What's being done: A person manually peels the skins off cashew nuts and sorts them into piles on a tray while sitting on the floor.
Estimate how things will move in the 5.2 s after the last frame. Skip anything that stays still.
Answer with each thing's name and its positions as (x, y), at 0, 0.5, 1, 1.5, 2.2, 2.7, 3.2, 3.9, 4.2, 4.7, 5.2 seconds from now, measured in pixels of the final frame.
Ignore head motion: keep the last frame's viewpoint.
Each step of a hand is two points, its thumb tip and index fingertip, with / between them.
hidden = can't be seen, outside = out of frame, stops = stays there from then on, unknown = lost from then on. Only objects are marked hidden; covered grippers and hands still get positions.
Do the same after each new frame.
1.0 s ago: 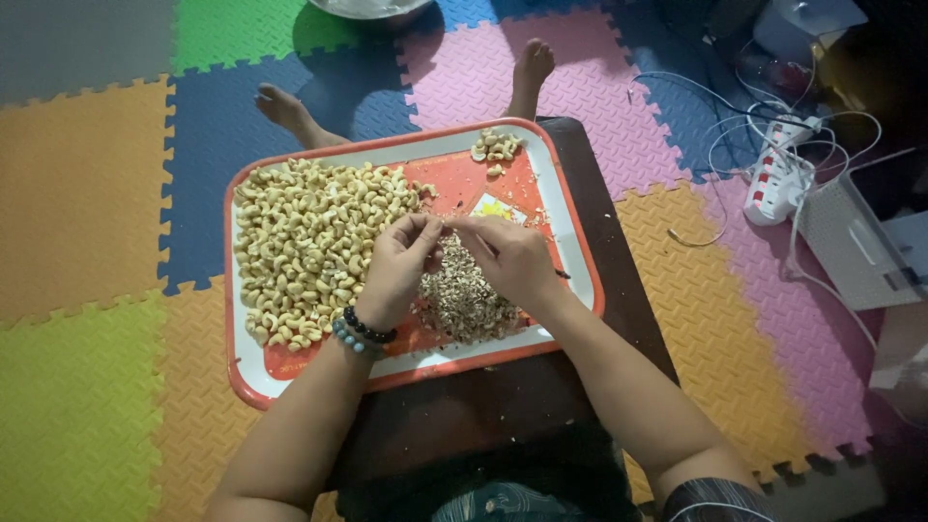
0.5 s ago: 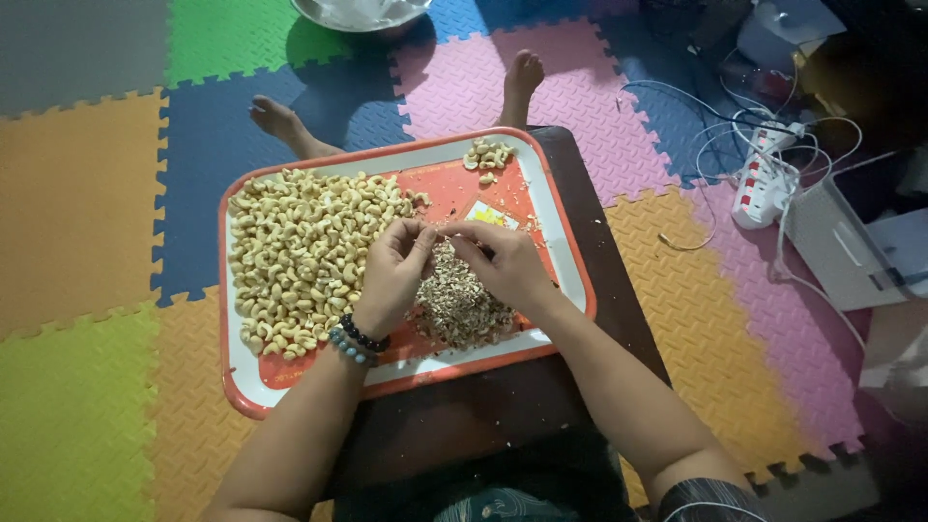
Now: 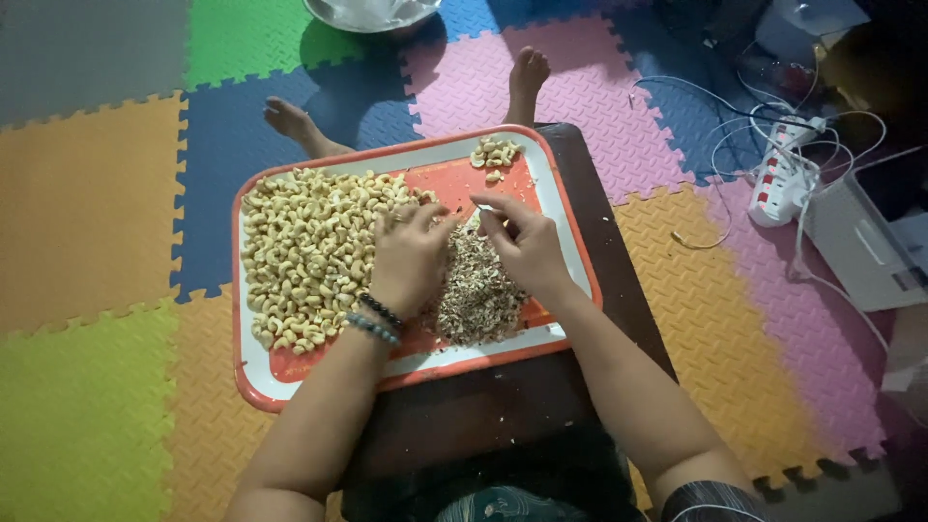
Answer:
small peeling knife: (506, 225) (499, 227) (491, 243) (491, 248) (492, 246) (490, 244) (491, 246) (493, 244) (490, 244) (496, 247) (486, 247)
left hand: (447, 233)/(460, 221) (443, 226)/(445, 221) (452, 229)/(450, 218) (451, 234)/(450, 226) (454, 234)/(452, 227) (447, 230)/(446, 223) (449, 238)/(445, 222) (453, 234)/(452, 223) (445, 232)/(445, 220) (452, 236)/(449, 226) (435, 221)/(439, 217)
right hand: (485, 214)/(472, 198) (480, 222)/(471, 202) (462, 237)/(454, 212) (460, 239)/(453, 221) (463, 235)/(453, 216) (463, 239)/(453, 213) (461, 242)/(453, 214) (467, 233)/(456, 213) (461, 244)/(450, 212) (466, 231)/(452, 215) (456, 242)/(447, 227)

